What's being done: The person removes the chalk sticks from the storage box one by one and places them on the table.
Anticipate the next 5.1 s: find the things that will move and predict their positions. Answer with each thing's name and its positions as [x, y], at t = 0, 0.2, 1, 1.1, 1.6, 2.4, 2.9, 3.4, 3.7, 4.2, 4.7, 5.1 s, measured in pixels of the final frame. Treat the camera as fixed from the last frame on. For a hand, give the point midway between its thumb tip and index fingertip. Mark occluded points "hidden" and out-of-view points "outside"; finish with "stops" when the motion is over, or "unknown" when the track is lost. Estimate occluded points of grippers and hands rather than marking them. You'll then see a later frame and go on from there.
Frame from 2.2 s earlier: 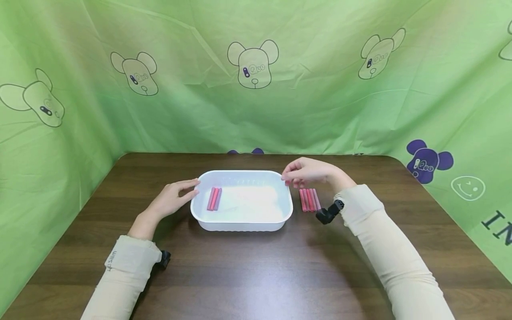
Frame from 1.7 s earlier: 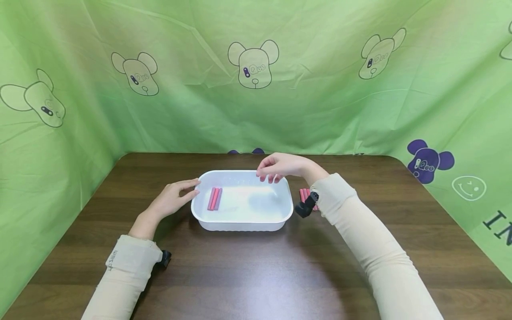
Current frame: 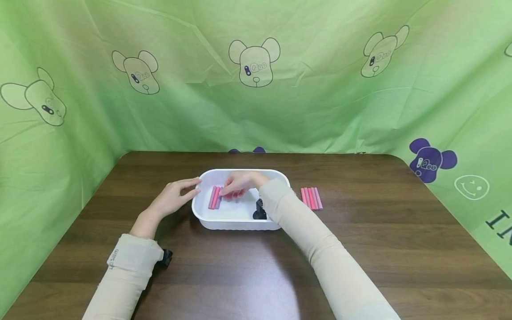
light purple chalk stick: [219, 198] [219, 198] [219, 198] [220, 198] [223, 197] [235, 187] [242, 185] [253, 183] [259, 182] [270, 182] [284, 182] [294, 184]
right hand: [238, 197] [237, 198] [235, 199] [236, 199] [238, 197] [249, 187] [257, 185] [268, 183] [273, 182] [284, 183] [300, 184] [311, 185]

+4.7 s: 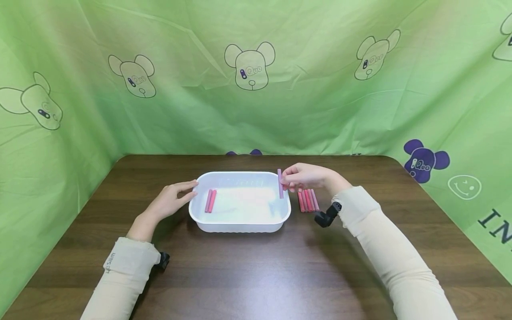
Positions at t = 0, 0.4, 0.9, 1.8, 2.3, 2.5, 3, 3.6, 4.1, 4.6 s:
light purple chalk stick: [280, 183] [290, 185] [309, 189] [321, 198] stops
right hand: [296, 185] [306, 187] [324, 190] [335, 199] [334, 200] [334, 200] [333, 199] [321, 182] [294, 176] [271, 176]

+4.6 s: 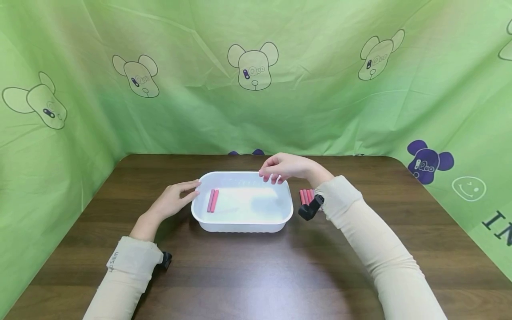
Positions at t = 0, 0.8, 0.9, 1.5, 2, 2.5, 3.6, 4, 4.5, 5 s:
bright pink chalk stick: [214, 201] [214, 201] [214, 201] [214, 201] [214, 201] [214, 201] [216, 201] [220, 200] [227, 192] [233, 190]
right hand: [273, 176] [250, 182] [248, 183] [239, 191] [235, 197] [233, 201] [231, 200] [235, 200] [241, 192] [247, 189]

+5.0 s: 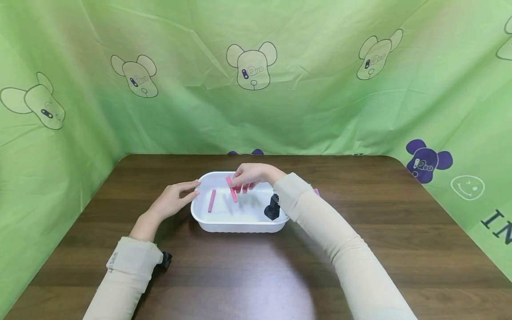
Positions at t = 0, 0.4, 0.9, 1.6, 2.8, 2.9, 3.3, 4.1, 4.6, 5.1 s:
bright pink chalk stick: [232, 189] [239, 187] [249, 186] [267, 185] [310, 186] [312, 187] [321, 191] [324, 196] stops
right hand: [246, 189] [253, 187] [263, 186] [282, 185] [324, 186] [327, 187] [336, 191] [339, 197] [338, 198] [327, 187]

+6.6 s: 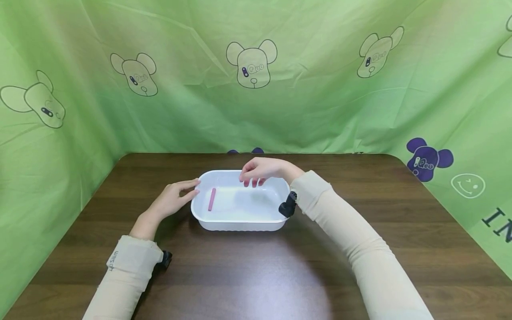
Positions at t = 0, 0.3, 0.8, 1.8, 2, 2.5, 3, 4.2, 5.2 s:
mauve pink chalk stick: [212, 199] [212, 199] [212, 199] [212, 200] [212, 199] [214, 199] [218, 196] [242, 180] [275, 179]
right hand: [255, 181] [245, 187] [235, 196] [226, 200] [226, 199] [227, 200] [233, 196] [257, 180] [290, 180]

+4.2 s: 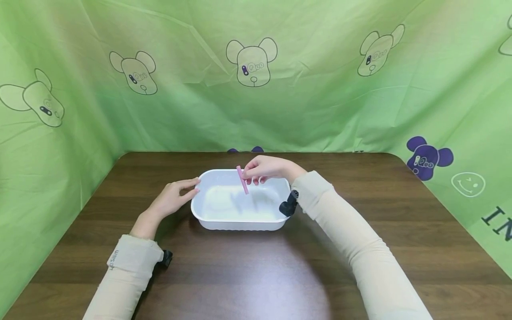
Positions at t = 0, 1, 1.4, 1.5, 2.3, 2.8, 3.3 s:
mauve pink chalk stick: [242, 180] [275, 178] [292, 179] [296, 180] [327, 185] [331, 193] [328, 195]
right hand: [257, 179] [290, 179] [307, 180] [311, 180] [341, 185] [346, 194] [343, 196]

